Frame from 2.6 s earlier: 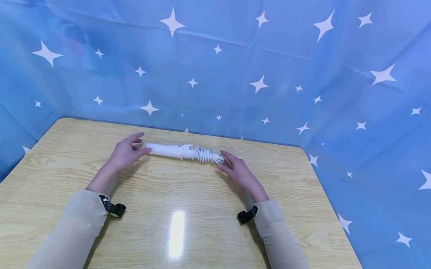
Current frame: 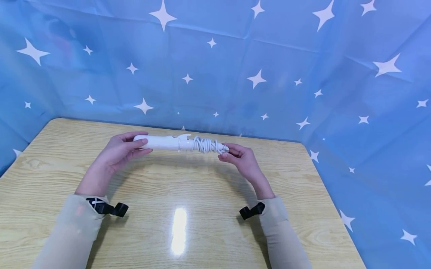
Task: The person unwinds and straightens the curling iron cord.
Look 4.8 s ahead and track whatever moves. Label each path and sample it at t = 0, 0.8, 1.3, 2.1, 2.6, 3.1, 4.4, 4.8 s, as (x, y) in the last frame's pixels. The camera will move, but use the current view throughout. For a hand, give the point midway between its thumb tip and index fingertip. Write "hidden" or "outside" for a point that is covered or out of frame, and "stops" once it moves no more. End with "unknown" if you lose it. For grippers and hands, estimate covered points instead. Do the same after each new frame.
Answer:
right hand: (227, 149) (228, 149) (228, 149) (229, 150) (229, 150) (228, 152) (238, 150) (247, 149)

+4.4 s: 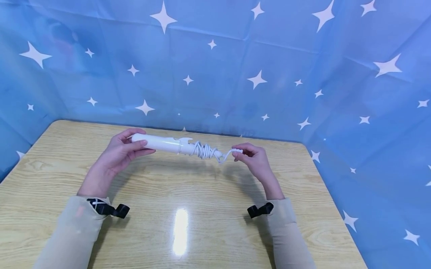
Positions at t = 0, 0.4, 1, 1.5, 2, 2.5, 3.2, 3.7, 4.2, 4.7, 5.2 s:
white curling iron with cord: (178, 146) (175, 142) (174, 140) (174, 142) (174, 142) (174, 142) (172, 141) (169, 140) stops
left hand: (152, 139) (148, 136) (144, 134) (144, 135) (142, 136) (143, 137) (140, 137) (135, 136) stops
right hand: (239, 150) (247, 150) (253, 155) (248, 159) (243, 151) (234, 148) (235, 152) (240, 156) (253, 154) (255, 155) (246, 151)

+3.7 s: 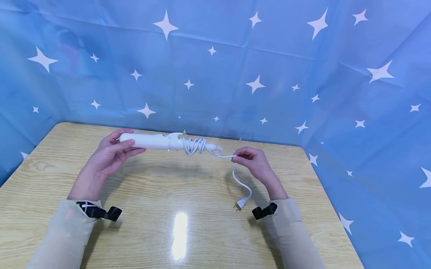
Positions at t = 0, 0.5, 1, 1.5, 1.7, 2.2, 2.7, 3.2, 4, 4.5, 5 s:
right hand: (239, 157) (251, 156) (253, 157) (245, 153) (237, 155) (236, 156) (250, 152) (255, 155) (242, 148) (235, 142) (229, 153)

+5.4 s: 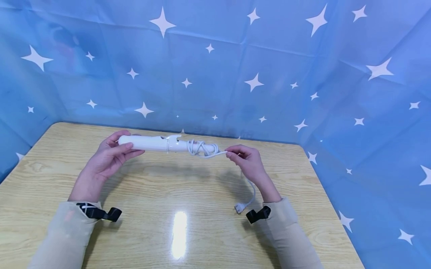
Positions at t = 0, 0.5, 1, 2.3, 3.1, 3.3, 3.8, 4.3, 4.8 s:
white curling iron with cord: (168, 144) (169, 141) (170, 138) (165, 144) (166, 145) (167, 145) (164, 141) (158, 138) (158, 138)
left hand: (135, 141) (136, 139) (135, 135) (131, 138) (133, 141) (133, 141) (130, 139) (121, 136) (121, 137)
right hand: (232, 152) (240, 152) (244, 155) (249, 149) (233, 149) (231, 150) (240, 147) (256, 148) (255, 152)

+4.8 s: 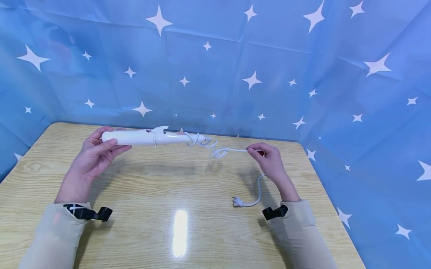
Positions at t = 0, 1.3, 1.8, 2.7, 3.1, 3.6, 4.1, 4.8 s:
white curling iron with cord: (156, 137) (160, 136) (159, 133) (132, 127) stops
left hand: (119, 136) (124, 135) (122, 133) (92, 133) (88, 134) (88, 132) (90, 132) (91, 132)
right hand: (254, 150) (222, 142) (221, 154) (253, 151) (259, 152) (255, 159) (243, 156) (211, 164)

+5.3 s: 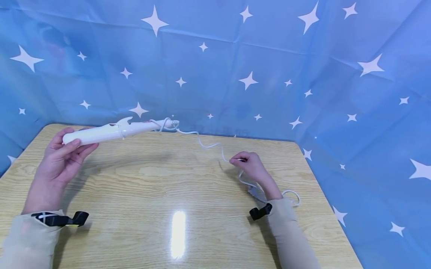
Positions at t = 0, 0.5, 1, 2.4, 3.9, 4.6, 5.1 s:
white curling iron with cord: (123, 130) (124, 132) (127, 134) (131, 140) (109, 141) (106, 151) (103, 152)
left hand: (80, 136) (82, 135) (85, 137) (91, 140) (66, 142) stops
right hand: (236, 162) (246, 165) (239, 157) (211, 149) (252, 143) (247, 150) (242, 151)

